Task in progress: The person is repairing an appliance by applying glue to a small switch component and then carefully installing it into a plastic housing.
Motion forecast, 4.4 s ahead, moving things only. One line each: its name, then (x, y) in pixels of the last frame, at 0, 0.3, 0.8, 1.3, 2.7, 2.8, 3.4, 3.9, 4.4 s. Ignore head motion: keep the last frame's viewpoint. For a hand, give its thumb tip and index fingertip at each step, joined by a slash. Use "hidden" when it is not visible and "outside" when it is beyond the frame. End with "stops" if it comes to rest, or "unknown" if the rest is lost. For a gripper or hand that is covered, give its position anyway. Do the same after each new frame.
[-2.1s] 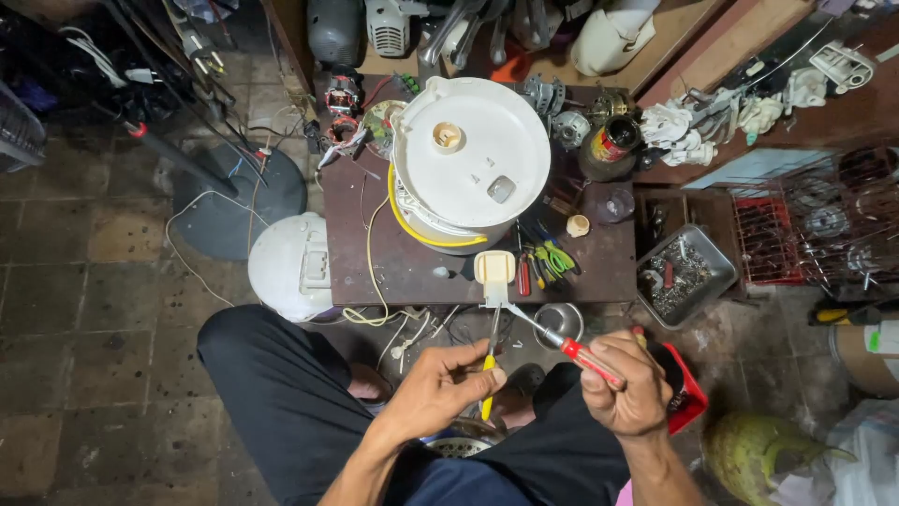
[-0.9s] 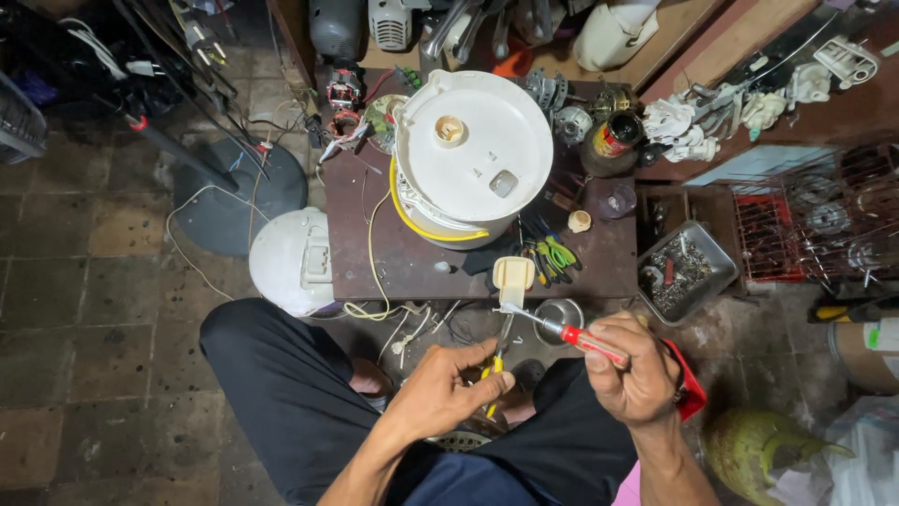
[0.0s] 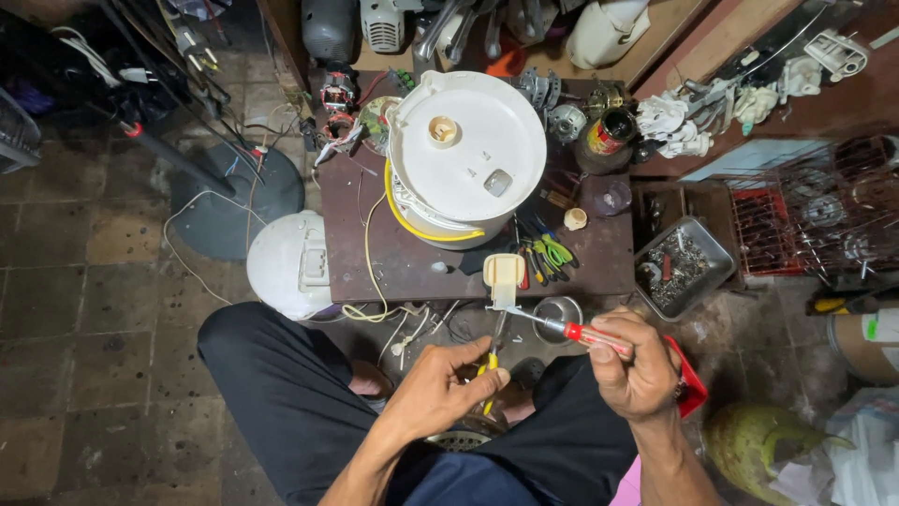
cream plastic switch lever: (504, 277) (497, 274) (499, 273) (485, 271) (494, 291) (492, 292) (512, 283) (499, 303) (484, 318)
yellow-handled pliers: (490, 365) (490, 366) (492, 365) (483, 360) (480, 375) (479, 376) (463, 380) (374, 251) (383, 238)
red-handled screwdriver: (573, 332) (575, 334) (573, 335) (633, 311) (593, 262) stops
left hand: (500, 375)/(496, 356) (501, 372)/(498, 343) (502, 373)/(505, 342) (493, 368)/(482, 335) (492, 386)/(491, 363) (492, 388)/(494, 382) (473, 388)/(476, 362) (372, 270)/(368, 272) (375, 253)/(377, 238)
right hand: (600, 347)/(604, 325) (598, 350)/(602, 330) (596, 354)/(602, 334) (670, 324)/(668, 309) (512, 291)/(506, 293) (511, 290)/(506, 294) (529, 283)/(523, 282) (518, 293)/(514, 307) (500, 309)/(498, 325)

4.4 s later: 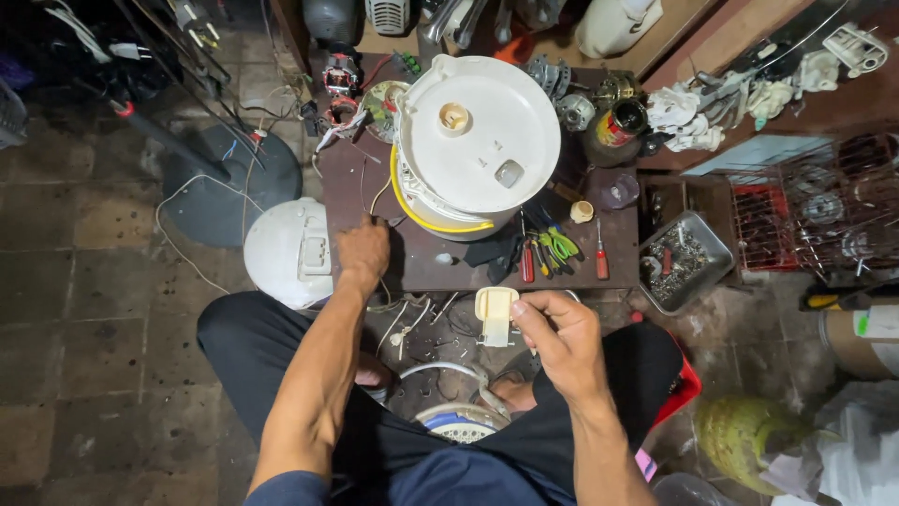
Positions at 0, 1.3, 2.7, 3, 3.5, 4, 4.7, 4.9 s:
cream plastic switch lever: (496, 312) (401, 302) (499, 295) stops
small white glue bottle: (444, 259) (445, 258) (551, 321) (549, 319) (548, 318) (550, 318) (542, 324) (543, 325)
left hand: (377, 242)/(379, 227) (387, 298)/(387, 296) (487, 290)/(489, 290) stops
right hand: (513, 303)/(510, 320) (441, 264)/(449, 258) (560, 333)/(562, 317) (562, 331)/(559, 314) (561, 330)/(560, 313) (561, 330)/(560, 315) (558, 334)/(554, 322) (558, 335)/(554, 323)

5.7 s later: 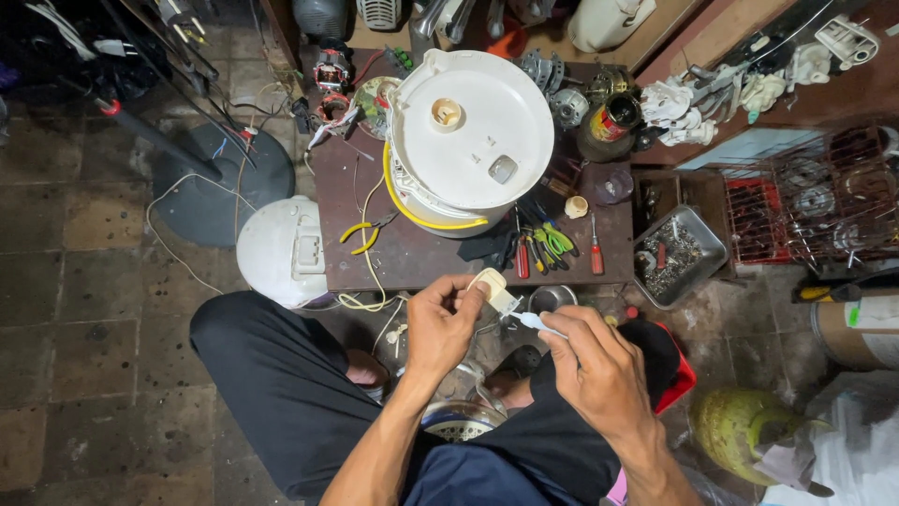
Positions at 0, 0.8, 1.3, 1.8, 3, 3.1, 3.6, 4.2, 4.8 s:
cream plastic switch lever: (494, 291) (476, 300) (482, 302) (481, 303) (472, 299) (477, 302) (494, 354) (501, 359) (511, 373)
left hand: (483, 284)/(487, 284) (468, 294)/(467, 307) (473, 295)/(474, 298) (471, 297)/(472, 302) (463, 297)/(458, 297) (462, 307)/(458, 303) (467, 356)/(475, 357) (469, 362)/(478, 362) (479, 384)/(481, 381)

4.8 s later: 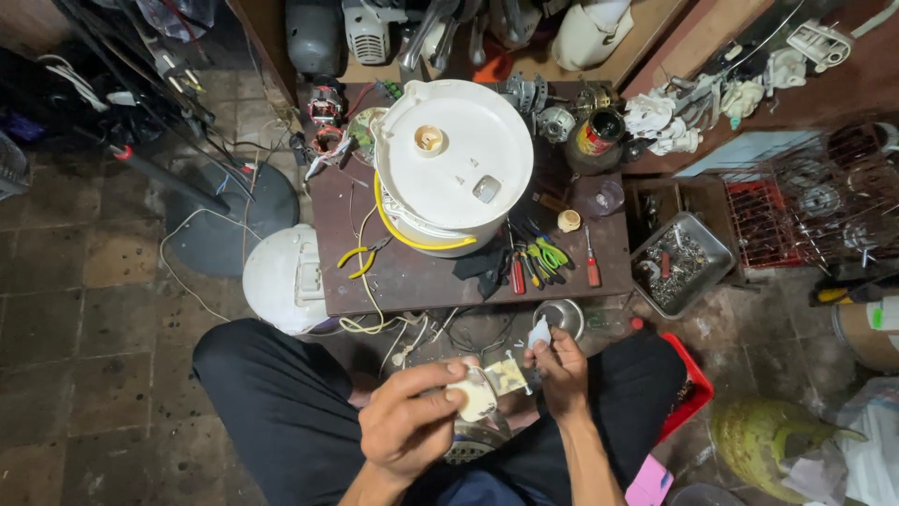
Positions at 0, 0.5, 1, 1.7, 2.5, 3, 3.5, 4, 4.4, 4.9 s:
cream plastic switch lever: (485, 388) (497, 390) (495, 395) (482, 375) (491, 359) (490, 357) (409, 349) (393, 300) (427, 279) (429, 281)
small white glue bottle: (539, 335) (539, 336) (542, 338) (537, 338) (537, 335) (539, 335) (500, 332) (516, 324) (516, 327) (458, 321)
left hand: (454, 399)/(455, 397) (479, 428)/(477, 421) (467, 429)/(473, 410) (462, 382)/(459, 371) (480, 373)/(455, 331) (478, 370)/(467, 334) (402, 365)/(386, 339) (391, 309)/(378, 298) (427, 287)/(411, 275) (469, 328)/(463, 310)
right hand: (538, 343)/(538, 333) (537, 344)/(537, 333) (541, 345)/(540, 334) (535, 346)/(540, 332) (536, 342)/(542, 330) (537, 343)/(540, 329) (496, 339)/(499, 331) (507, 332)/(517, 331) (508, 336)/(519, 335) (466, 339)/(471, 317)

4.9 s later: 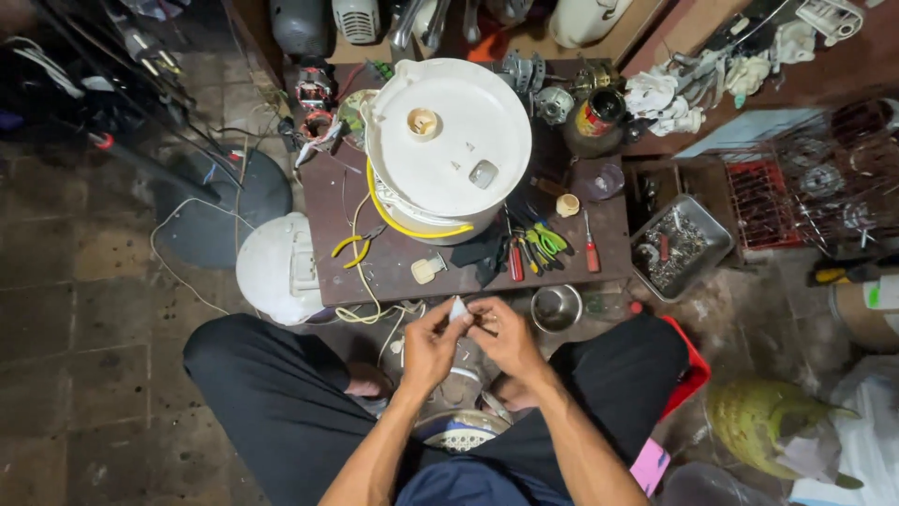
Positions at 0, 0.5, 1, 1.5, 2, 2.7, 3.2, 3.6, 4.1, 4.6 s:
small white glue bottle: (458, 311) (433, 312) (483, 356) (486, 359) (442, 339) (382, 312) (290, 305) (294, 296) (370, 317) (394, 349)
black cloth rag: (480, 254) (484, 260) (504, 343) (510, 335) (507, 329) (502, 237) stops
thin white pin: (346, 166) (346, 166) (346, 166) (346, 166) (346, 166) (346, 166) (357, 186) (373, 214) (403, 266) (444, 299)
left hand: (470, 317)/(463, 299) (442, 318)/(439, 304) (492, 359)/(504, 363) (496, 371)/(489, 364) (487, 362)/(488, 350) (388, 316)/(396, 299) (291, 304)/(303, 285) (297, 294)/(308, 278) (379, 322)/(394, 300) (406, 357)/(419, 336)
right hand: (467, 328)/(471, 306) (498, 261)/(497, 248) (519, 343)/(511, 336) (521, 337)/(519, 341) (522, 333)/(514, 327) (508, 250)/(514, 251) (341, 180)/(344, 173) (339, 192)/(333, 178) (406, 274)/(400, 274) (432, 311)/(427, 310)

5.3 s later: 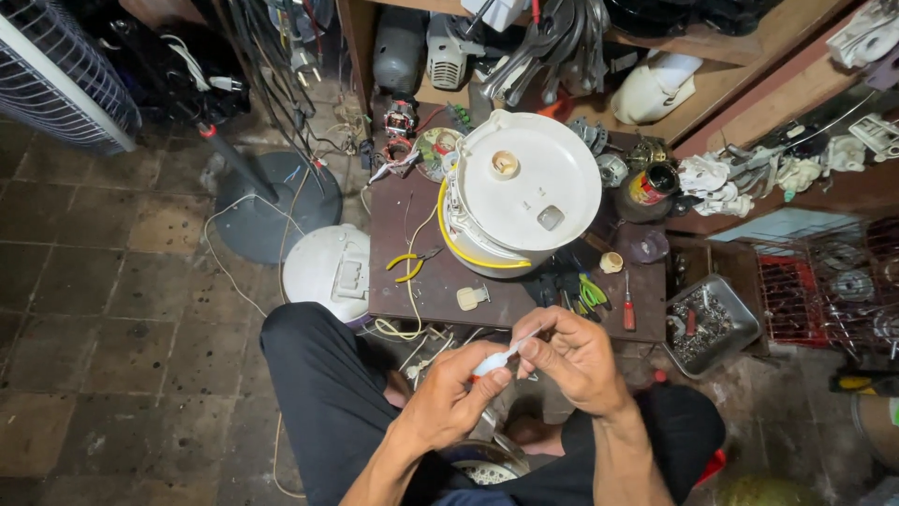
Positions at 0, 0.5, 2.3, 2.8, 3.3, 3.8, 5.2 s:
cream plastic switch lever: (471, 297) (471, 297) (471, 297) (471, 297) (471, 297) (471, 297) (547, 328)
small white glue bottle: (492, 364) (507, 373) (445, 97) (426, 94) (413, 98) (412, 93) hidden
thin white pin: (527, 339) (545, 352) hidden hidden hidden hidden hidden
left hand: (507, 372)/(514, 365) (522, 384)/(527, 380) unknown
right hand: (524, 346)/(521, 344) (533, 361)/(529, 360) (471, 84)/(468, 80) (423, 69)/(433, 79) (417, 83)/(421, 84) (409, 75)/(420, 70) (562, 333)/(551, 333)

